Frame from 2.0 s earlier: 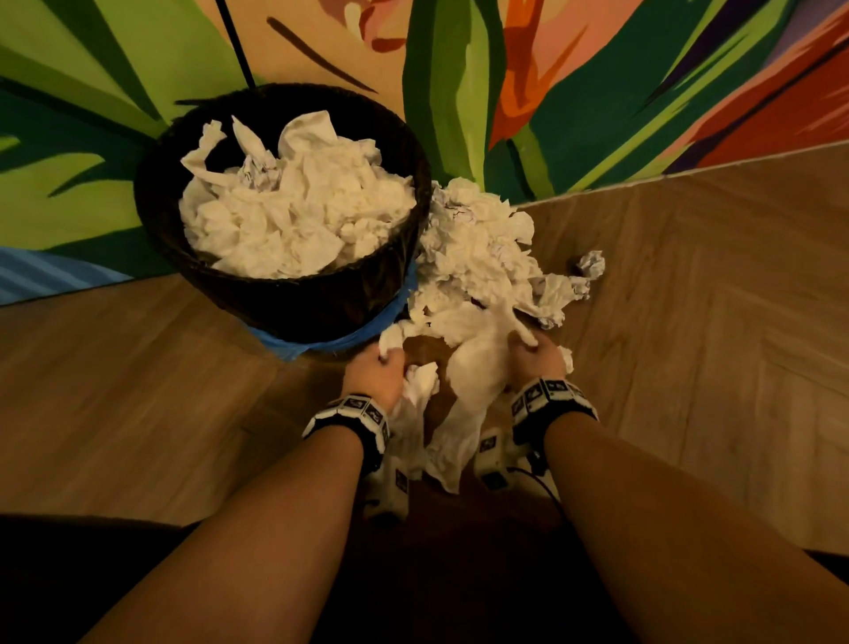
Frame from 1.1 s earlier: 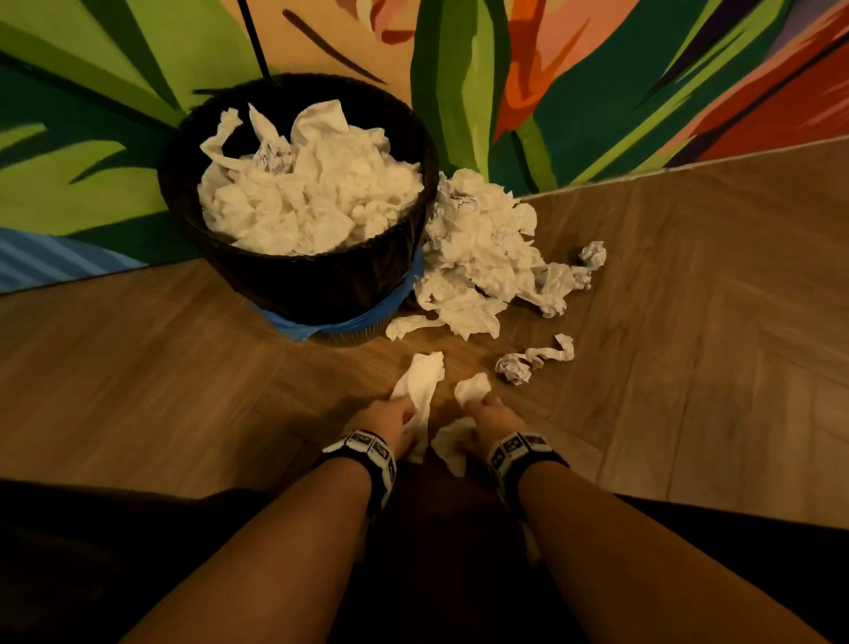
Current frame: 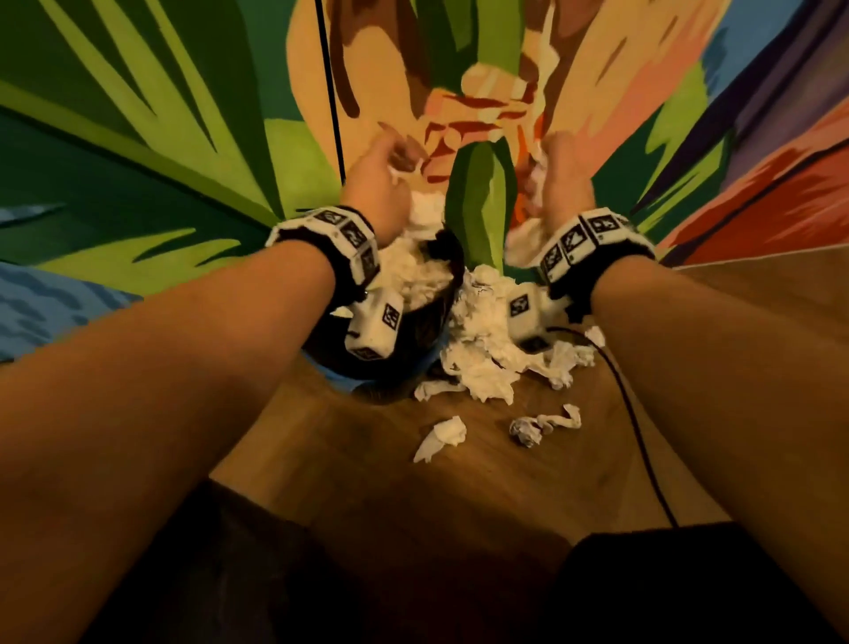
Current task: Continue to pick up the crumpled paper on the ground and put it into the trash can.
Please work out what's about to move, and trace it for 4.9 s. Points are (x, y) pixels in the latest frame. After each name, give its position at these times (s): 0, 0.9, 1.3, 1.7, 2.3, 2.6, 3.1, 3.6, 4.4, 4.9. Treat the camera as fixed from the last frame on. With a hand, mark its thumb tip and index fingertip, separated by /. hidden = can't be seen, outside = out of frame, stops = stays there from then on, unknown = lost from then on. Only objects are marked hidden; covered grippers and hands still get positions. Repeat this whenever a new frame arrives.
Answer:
small white tissue piece: (440, 438) (440, 438) (440, 438) (440, 438) (454, 434) (460, 432) (448, 424) (448, 429) (473, 363) hidden
twisted paper strip: (564, 418) (564, 418) (564, 418) (564, 418) (564, 418) (564, 418) (564, 418) (565, 421) (529, 352) (437, 194)
narrow tissue strip: (435, 389) (435, 389) (435, 389) (435, 389) (435, 389) (435, 389) (435, 389) (454, 388) (472, 405) hidden
left hand: (397, 186)/(415, 171) (366, 302)/(357, 314) (372, 298)/(354, 312) (385, 226)/(396, 253) (494, 390)/(501, 400) (452, 455)/(467, 418) (439, 434)/(448, 417) (438, 434)/(450, 401) (473, 365)/(477, 379) (379, 191)/(372, 209)
right hand: (540, 136)/(518, 175) (399, 293)/(419, 312) (403, 290)/(420, 317) (440, 233)/(422, 262) (534, 377)/(531, 387) (511, 447)/(508, 415) (513, 458)/(504, 445) (549, 445)/(542, 432) (528, 359)/(516, 361) (434, 216)/(432, 180)

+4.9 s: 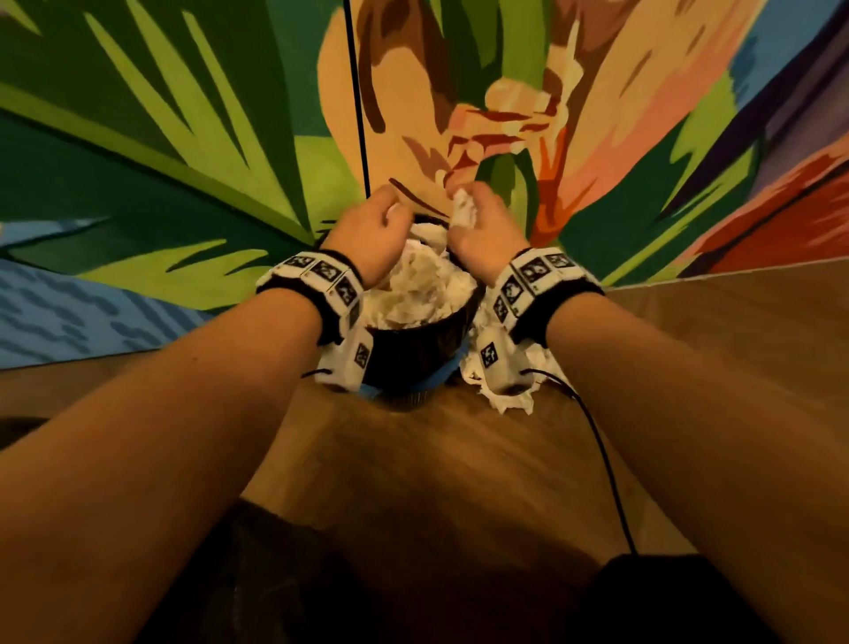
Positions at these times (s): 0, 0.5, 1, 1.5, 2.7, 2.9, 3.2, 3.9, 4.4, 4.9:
flat white tissue sheet: (511, 400) (511, 400) (511, 400) (511, 400) (511, 400) (492, 409) (505, 420) (512, 428) (526, 449) (554, 426)
small tissue wad: hidden hidden hidden hidden hidden hidden hidden (470, 437) (496, 406) (475, 390)
left hand: (405, 206)/(398, 223) (365, 297)/(375, 294) (406, 309)/(390, 315) (401, 260)/(397, 273) (484, 406)/(479, 376) (481, 410)/(475, 404) (487, 419)/(476, 425) (454, 421)/(467, 411) (493, 411)/(501, 387) (479, 392)/(477, 383)
right hand: (459, 230)/(457, 194) (432, 292)/(439, 287) (435, 304)/(456, 335) (451, 282)/(445, 279) (500, 403)/(510, 372) (511, 403)/(509, 399) (532, 394)/(530, 395) (504, 466)/(508, 446) (541, 439)/(536, 445) (538, 418)/(541, 418)

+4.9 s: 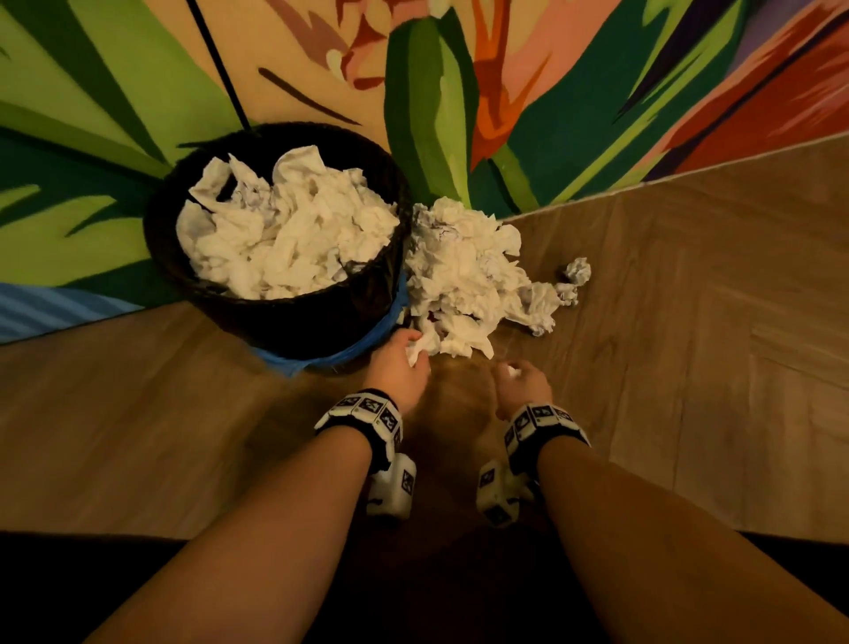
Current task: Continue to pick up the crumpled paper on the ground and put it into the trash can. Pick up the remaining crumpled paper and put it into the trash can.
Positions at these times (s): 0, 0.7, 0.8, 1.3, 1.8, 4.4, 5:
flat white tissue sheet: (513, 372) (441, 124) (403, 146) hidden hidden hidden hidden
small tissue wad: (421, 347) (303, 127) (255, 129) hidden hidden hidden hidden
white tissue scrap: hidden hidden hidden hidden hidden (497, 355) (453, 373)
left hand: (424, 349)/(422, 337) (280, 6)/(316, 43) (222, 86)/(278, 108) (291, 247)/(274, 280) (270, 266)/(276, 268) (431, 368)/(429, 380) (412, 348)/(410, 347)
right hand: (495, 366)/(499, 364) (453, 104)/(419, 122) (407, 145)/(383, 127) (340, 248)/(356, 271) (340, 261)/(372, 295) (508, 338)/(501, 345) (433, 363)/(431, 375)

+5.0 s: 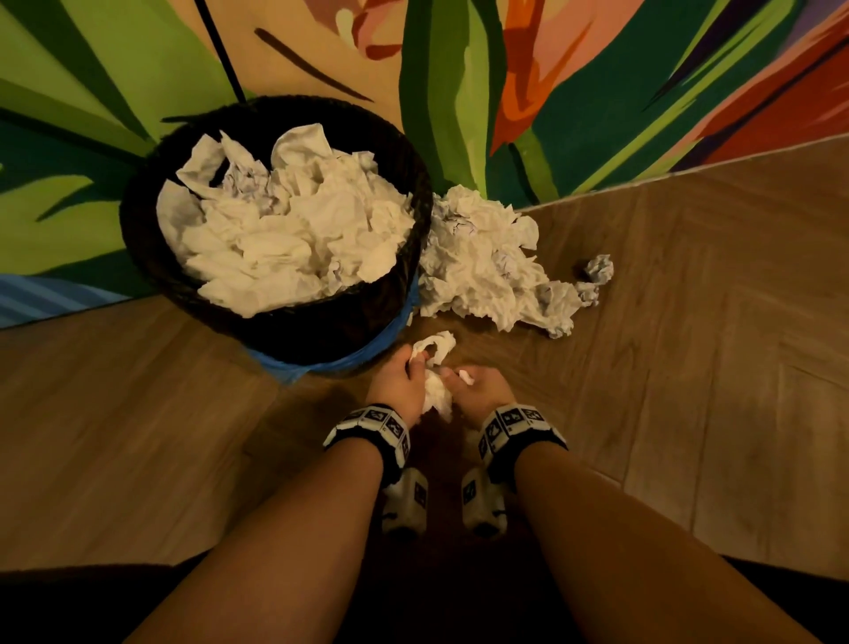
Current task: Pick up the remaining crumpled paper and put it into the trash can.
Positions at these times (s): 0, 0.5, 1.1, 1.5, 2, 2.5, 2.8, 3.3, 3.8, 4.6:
curled white tissue scraps: (434, 365) (467, 373) (239, 53) (278, 212) hidden hidden hidden hidden hidden hidden
white tissue scrap: (464, 378) (558, 332) hidden hidden hidden hidden hidden hidden hidden hidden
left hand: (420, 350)/(418, 348) (470, 343)/(453, 367) (302, 16)/(266, 47) (284, 223)/(274, 208) (297, 236)/(296, 261) (286, 190)/(289, 254) (250, 83)/(275, 141) (581, 291)/(571, 297) (462, 319)/(432, 260) (431, 367)/(446, 372)
right hand: (443, 367)/(440, 379) (532, 329)/(540, 328) (464, 68)/(442, 104) (326, 227)/(331, 213) (326, 241)/(362, 277) (345, 234)/(330, 243) (384, 194)/(339, 149) (556, 264)/(546, 251) (482, 296)/(475, 277) (556, 332)/(553, 314)

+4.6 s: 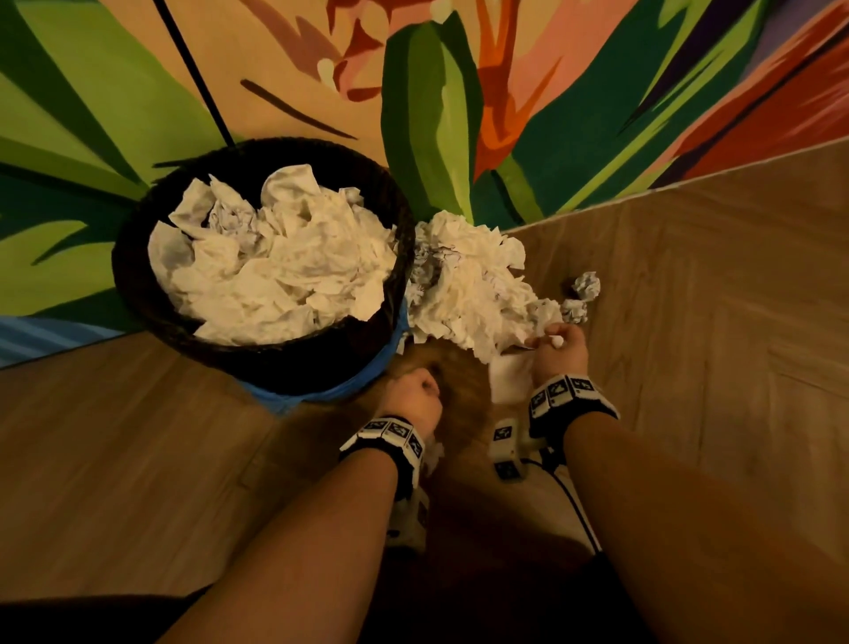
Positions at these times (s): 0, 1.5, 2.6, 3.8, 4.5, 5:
crumpled white tissue: (432, 454) (423, 380) (279, 222) hidden hidden hidden
thin white tissue sheet: (511, 374) (496, 380) (320, 240) hidden hidden hidden
left hand: (423, 390)/(438, 395) (426, 402)/(428, 379) (277, 227)/(290, 218) (295, 308)/(289, 325) (496, 268)/(501, 286) (424, 394)/(420, 374)
right hand: (546, 351)/(541, 333) (508, 334)/(501, 319) (334, 250)/(311, 234) (311, 295)/(343, 310) (506, 238)/(482, 225) (487, 365)/(474, 355)

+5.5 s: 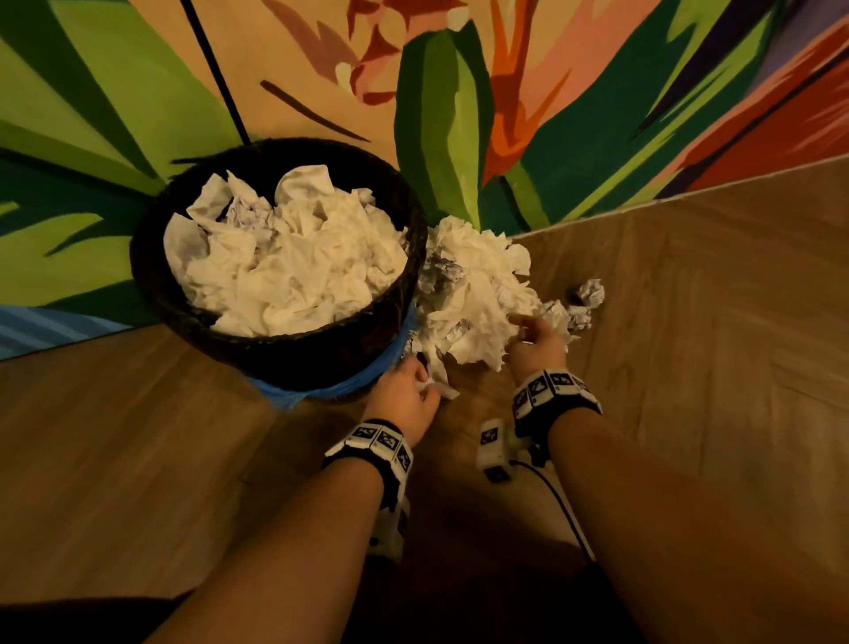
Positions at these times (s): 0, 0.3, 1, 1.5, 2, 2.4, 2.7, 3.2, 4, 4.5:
small white paper scraps: (435, 385) (421, 401) (404, 384) (454, 383) (414, 55) (255, 199) hidden hidden hidden hidden
crumpled tissue bunch: hidden (548, 344) (475, 375) (502, 352) (502, 143) (367, 203) (336, 273) hidden hidden hidden
left hand: (434, 384)/(425, 379) (412, 412)/(429, 401) (440, 404)/(441, 382) (456, 363)/(449, 364) (481, 9)/(460, 75) (248, 204)/(281, 201) (275, 287)/(284, 289) (314, 291)/(303, 257) (308, 164)/(307, 219) (450, 436)/(447, 396)
right hand: (516, 343)/(504, 321) (527, 347)/(528, 342) (466, 386)/(459, 369) (533, 309)/(518, 314) (517, 69)/(509, 79) (383, 226)/(344, 175) (351, 273)/(326, 275) (326, 291)/(367, 314) (447, 190)/(409, 201) (531, 369)/(530, 371)

